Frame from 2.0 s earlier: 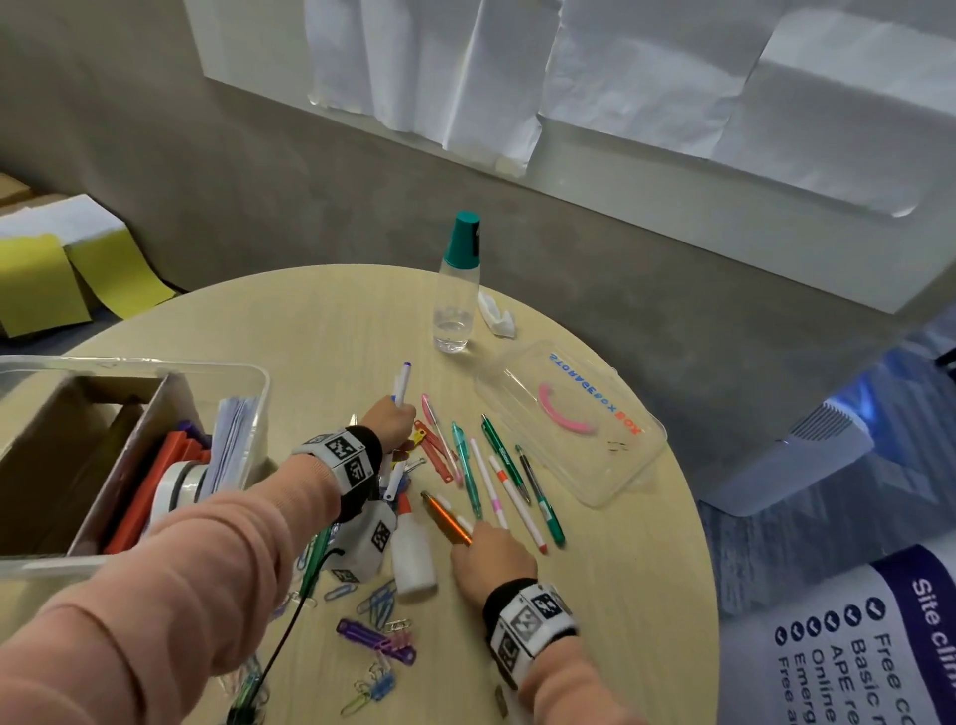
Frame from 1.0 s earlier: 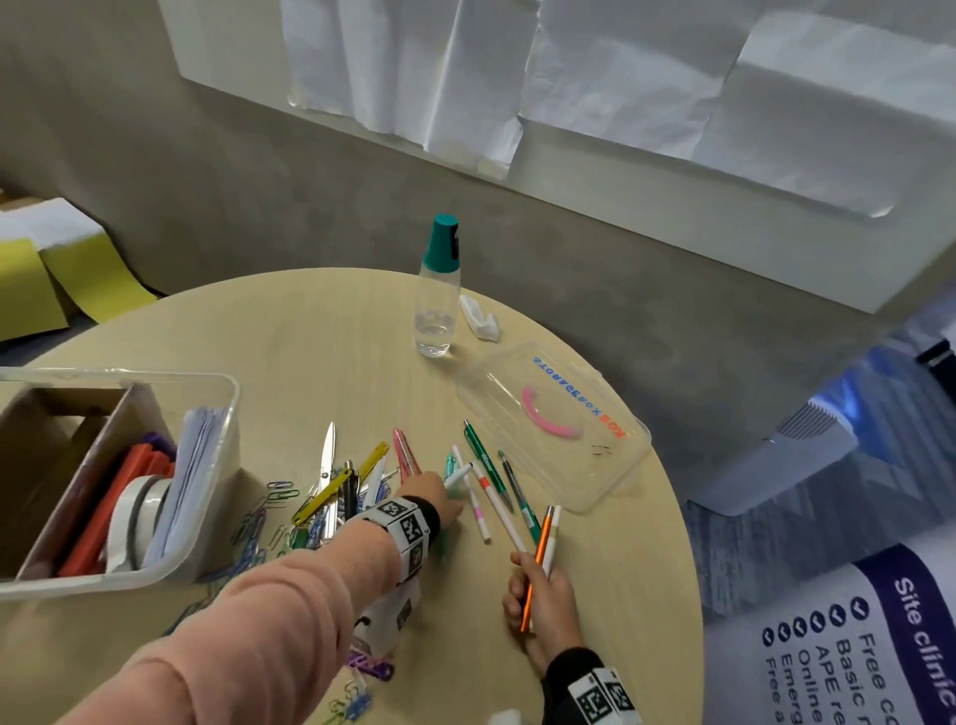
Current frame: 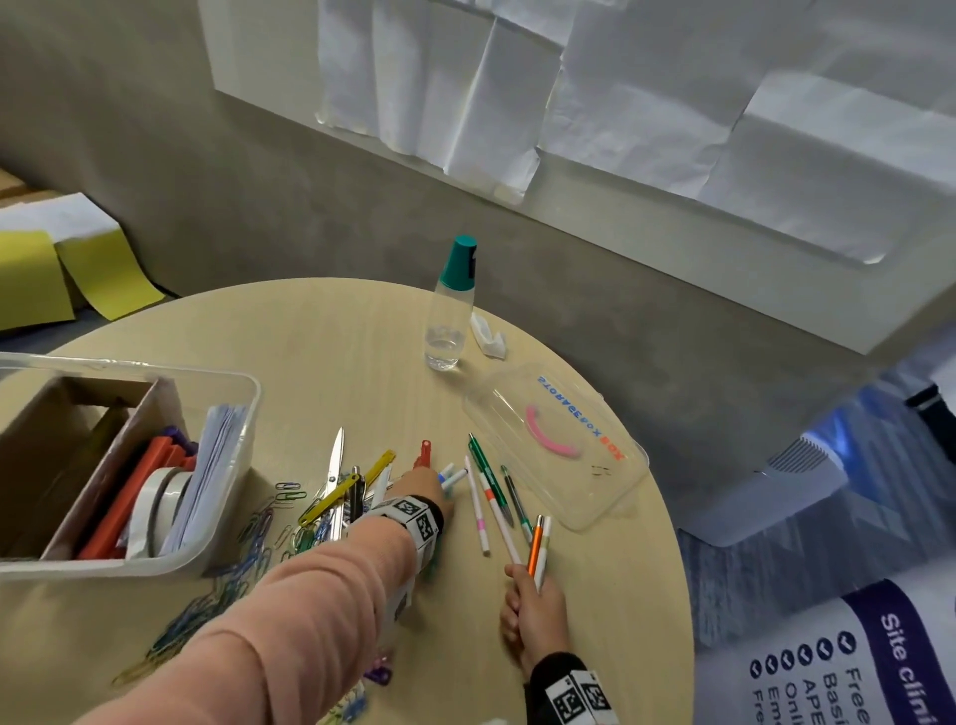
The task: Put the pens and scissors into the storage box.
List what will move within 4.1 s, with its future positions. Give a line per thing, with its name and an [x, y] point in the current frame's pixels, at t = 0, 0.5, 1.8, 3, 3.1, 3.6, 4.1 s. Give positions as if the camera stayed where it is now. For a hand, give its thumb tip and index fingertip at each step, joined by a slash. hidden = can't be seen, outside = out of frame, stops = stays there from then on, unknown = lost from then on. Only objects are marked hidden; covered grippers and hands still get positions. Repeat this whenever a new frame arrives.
orange and white pens: [538, 553] [534, 547] outside hidden hidden hidden hidden
white pen with blue band: [450, 477] [425, 419] [11, 389] [46, 478] stops
pink pen: [405, 488] [398, 502] outside [37, 488] [46, 490] [46, 490] hidden
teal pen: [436, 523] [369, 490] outside hidden hidden hidden hidden
left hand: [445, 492]/[432, 490] [440, 423]/[440, 449] outside/[27, 415] [53, 441]/[68, 444] [60, 435]/[88, 430] [347, 511]/[372, 518] [412, 496]/[426, 498]
right hand: [512, 568]/[502, 576] [520, 555]/[510, 565] [6, 454]/[18, 452] [331, 534]/[300, 525] [347, 540]/[314, 531] [517, 579]/[507, 566] [522, 503]/[529, 505]

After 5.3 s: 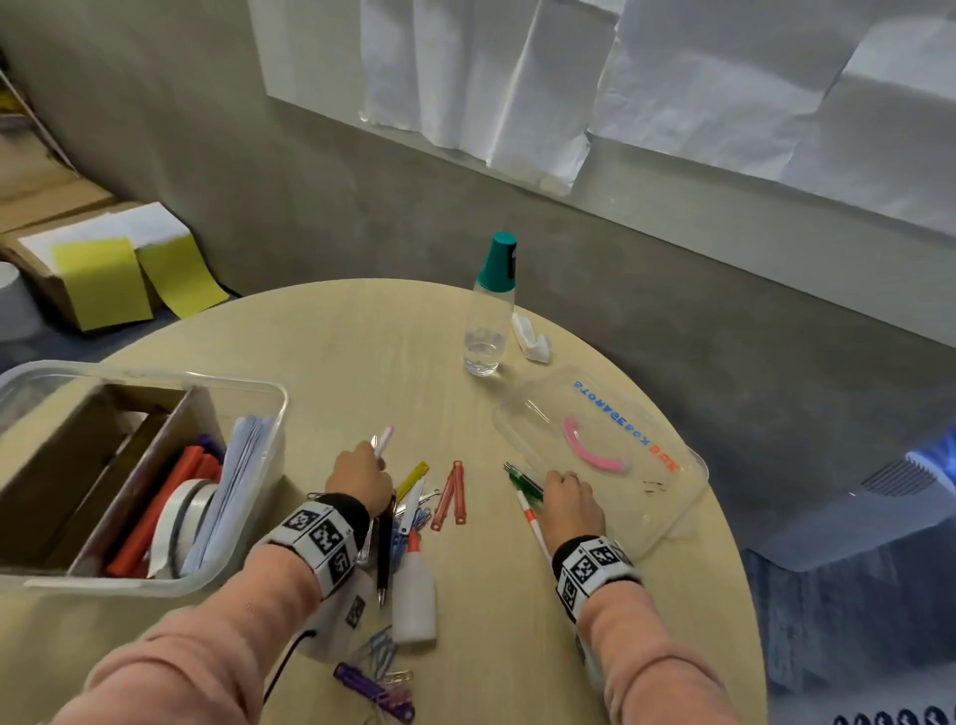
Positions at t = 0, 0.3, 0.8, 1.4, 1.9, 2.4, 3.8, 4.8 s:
white pen with pink band: [381, 445] [377, 460] [392, 493] [328, 403] [139, 383] [39, 489] [25, 501] hidden
black pen: [384, 549] [384, 549] [385, 524] [342, 403] [131, 383] outside hidden hidden
green pens: [526, 484] [541, 494] [548, 515] [517, 555] [461, 558] [222, 479] [111, 462] [68, 498]
white pen with orange band: [533, 522] [533, 522] [533, 522] [511, 593] [444, 550] [195, 469] [69, 449] hidden
left hand: [377, 469]/[377, 464] [372, 483]/[366, 483] [397, 510]/[378, 512] [357, 415]/[352, 422] [191, 386]/[188, 408] [66, 448]/[85, 456] outside/[26, 455] [256, 567]/[295, 569]
right hand: [553, 491]/[549, 478] [557, 520]/[554, 493] [539, 526]/[537, 537] [498, 571]/[501, 592] [444, 532]/[438, 532] [210, 464]/[194, 445] [51, 461]/[90, 444] [439, 595]/[445, 584]

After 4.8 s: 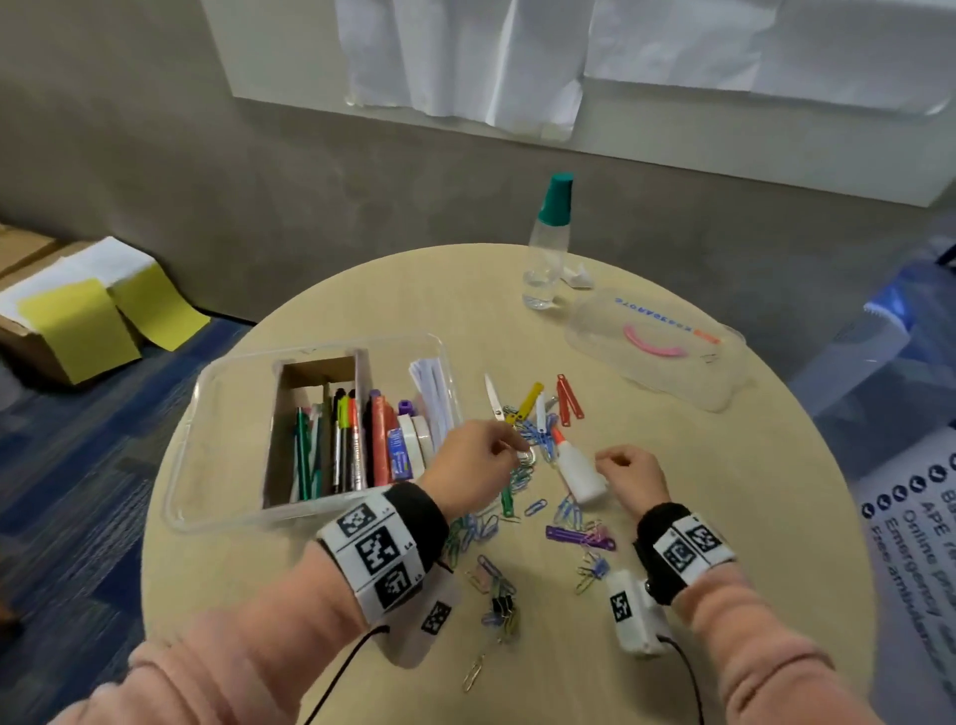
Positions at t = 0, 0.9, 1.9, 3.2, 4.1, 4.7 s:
white glue bottle with orange cap: [577, 468] [515, 354] [375, 380] [377, 381] [386, 374] [414, 403]
left hand: [506, 445]/[528, 444] [446, 468]/[446, 424] stops
right hand: [599, 463]/[596, 457] [502, 321]/[498, 330] [378, 369]/[383, 366] [371, 375]/[379, 369] [367, 349]/[368, 345] [412, 386]/[417, 383]

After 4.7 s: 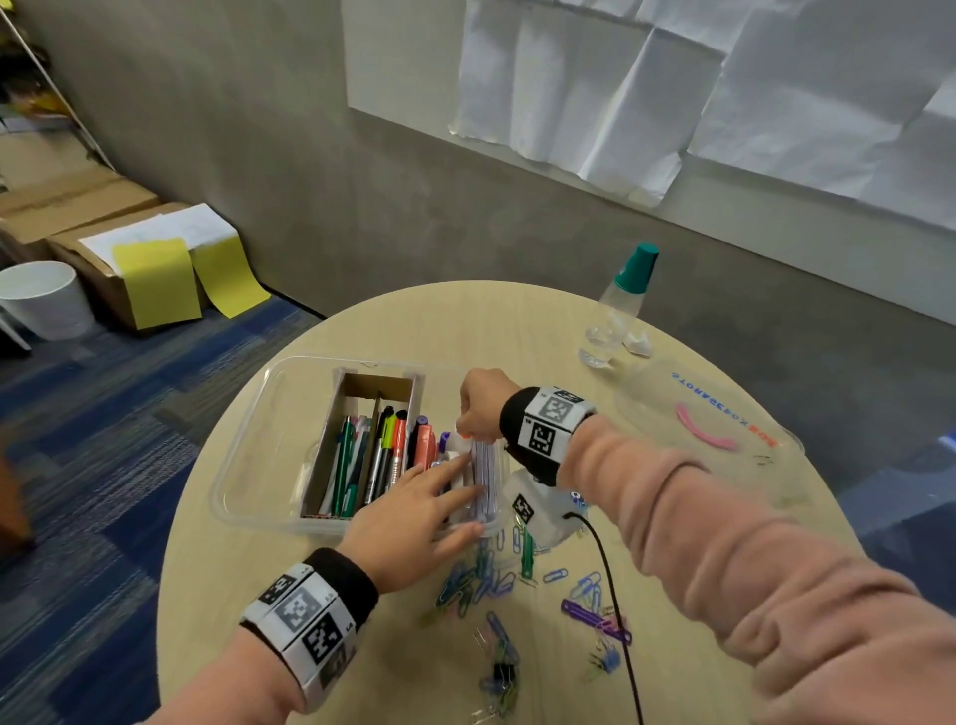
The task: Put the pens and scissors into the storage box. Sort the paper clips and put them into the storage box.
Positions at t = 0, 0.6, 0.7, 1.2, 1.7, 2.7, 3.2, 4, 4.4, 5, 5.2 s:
white glue bottle with orange cap: [462, 442] [462, 465] stops
silver scissors: [545, 481] [545, 481] [545, 481] [523, 459] [563, 463] [521, 428] [420, 453] [417, 467] [416, 476] [414, 490] [414, 490]
yellow paper fasteners: [561, 474] [561, 474] [561, 474] [561, 474] [561, 474] [561, 474] [561, 474] [561, 474] [561, 474] [561, 474] [581, 470]
silver paper fastener: hidden hidden hidden hidden [621, 550] [621, 550] [621, 550] [621, 550] [615, 546] [606, 540] [598, 543]
left hand: [484, 522]/[490, 473] [516, 499]/[529, 466] [571, 504]/[584, 484] [532, 451]/[513, 444] [584, 443]/[567, 444] [466, 373]/[460, 375] [389, 435]/[427, 431] [413, 447]/[426, 438] [473, 445]/[489, 440] [564, 525]/[572, 524] [580, 484]/[577, 472]
right hand: [462, 424]/[467, 422] [621, 439]/[617, 451] [643, 490]/[639, 499] [640, 541]/[643, 540] [641, 540]/[647, 548] [530, 451]/[514, 451] [437, 459]/[429, 476] [408, 481]/[420, 484] [545, 440]/[531, 435] [624, 550]/[619, 543] [612, 549]/[611, 544]

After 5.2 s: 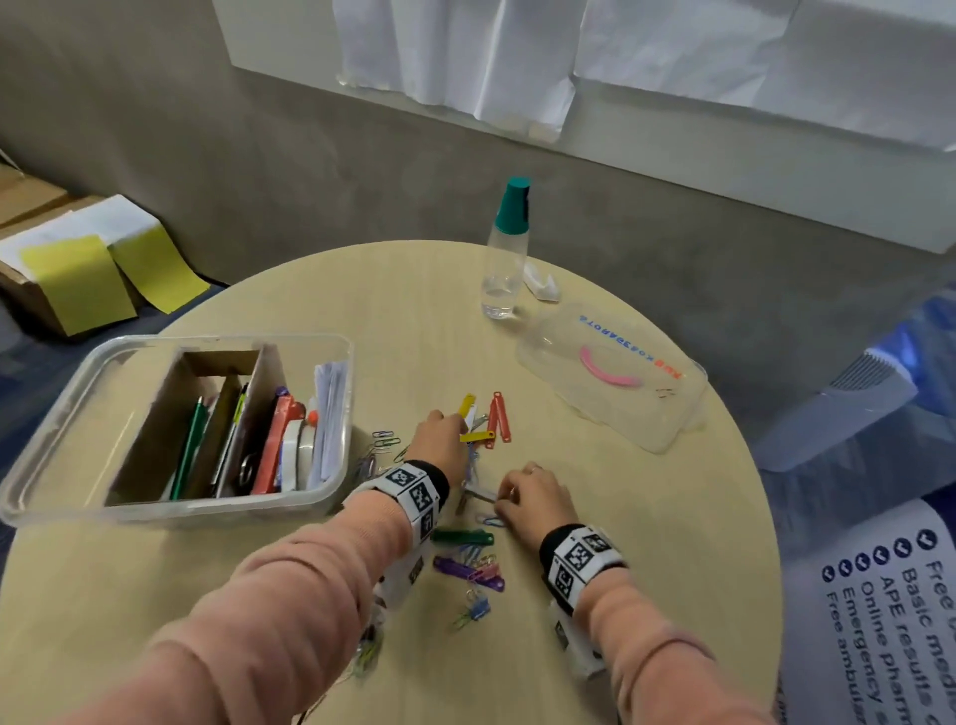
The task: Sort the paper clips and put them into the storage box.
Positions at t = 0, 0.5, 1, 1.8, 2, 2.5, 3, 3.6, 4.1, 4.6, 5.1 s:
yellow paper fasteners: [472, 425] [471, 414] [458, 416] [442, 390] [441, 408] [447, 418] [460, 404] [487, 425] [430, 361] [352, 450] [309, 534]
red paper fasteners: [497, 419] [497, 419] [497, 419] [497, 418] [506, 433] [545, 457] [530, 447] [572, 466] [592, 509] [471, 505] [490, 485]
silver paper fastener: [482, 495] [543, 450] [513, 394] [511, 410] hidden hidden hidden hidden hidden hidden hidden
green paper fastener: [463, 537] [463, 537] [463, 537] [463, 537] [463, 537] [463, 537] [463, 537] [463, 537] [463, 537] [450, 536] [479, 491]
left hand: [459, 439]/[462, 427] [464, 427]/[453, 411] [461, 416]/[456, 414] [442, 392]/[454, 399] [453, 405]/[449, 427] [461, 429]/[445, 439] [466, 412]/[454, 407] [491, 437]/[478, 439] [438, 369]/[449, 378] [384, 446]/[379, 468] [323, 542]/[323, 546]
right hand: [495, 499]/[498, 494] [544, 468]/[546, 467] [519, 395]/[513, 408] [505, 422]/[506, 422] [515, 436]/[513, 437] [556, 434]/[552, 437] [533, 454]/[541, 453] [564, 462]/[565, 471] [586, 498]/[574, 493] [452, 526]/[455, 526] [467, 495]/[464, 497]

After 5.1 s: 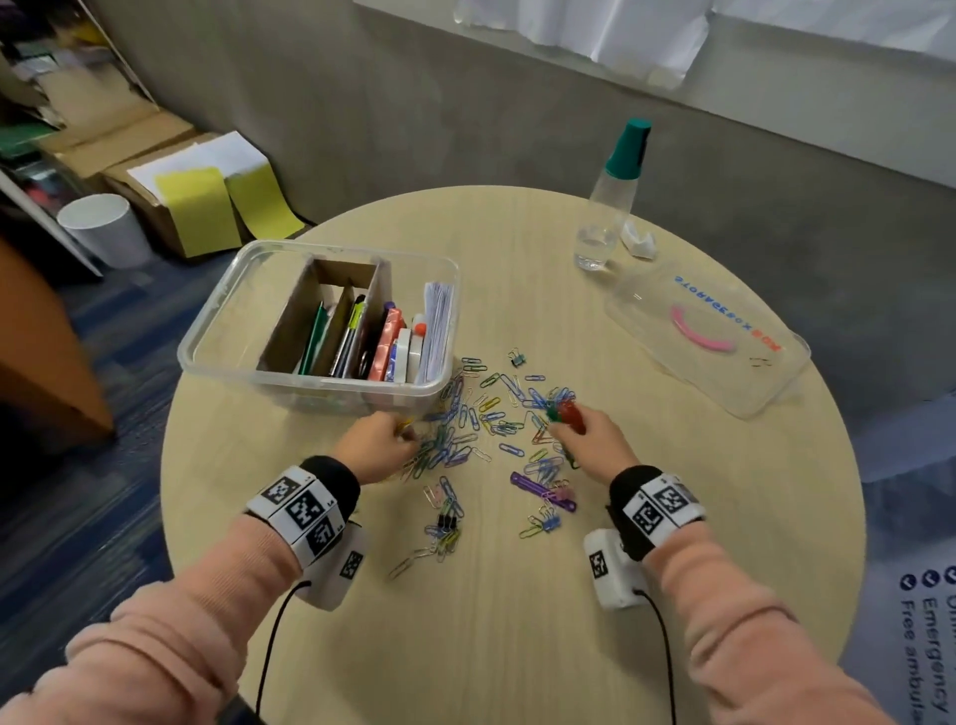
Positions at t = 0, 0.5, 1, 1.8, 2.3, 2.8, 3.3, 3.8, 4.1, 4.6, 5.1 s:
yellow paper fasteners: [406, 431] [430, 446] [483, 438] [413, 370] [254, 279] [242, 342] [260, 361] hidden hidden hidden hidden
red paper fasteners: [572, 417] [597, 434] [609, 422] [629, 402] [579, 424] [471, 330] [298, 308] [256, 357] [271, 354] stops
green paper fastener: [559, 423] [589, 453] [598, 440] [615, 419] [560, 437] [436, 348] hidden hidden hidden hidden hidden
purple paper fastener: [544, 492] [544, 492] [529, 477] [604, 412] [573, 424] [460, 319] [266, 301] hidden hidden hidden hidden
left hand: [419, 439]/[416, 444] [447, 454]/[441, 458] [485, 454]/[491, 451] [443, 367]/[458, 388] [304, 283]/[300, 295] [261, 315]/[277, 314] [250, 298]/[270, 306] [215, 300]/[227, 286] [212, 299]/[221, 286] [410, 442]/[434, 449] [439, 477]/[454, 470]
right hand: [548, 423]/[546, 424] [577, 448]/[566, 443] [532, 482]/[535, 480] [608, 402]/[600, 404] [573, 395]/[563, 397] [456, 293]/[441, 289] [258, 274]/[246, 279] [214, 316]/[229, 333] [272, 277]/[253, 297] [490, 493]/[485, 490] [456, 501]/[458, 510]

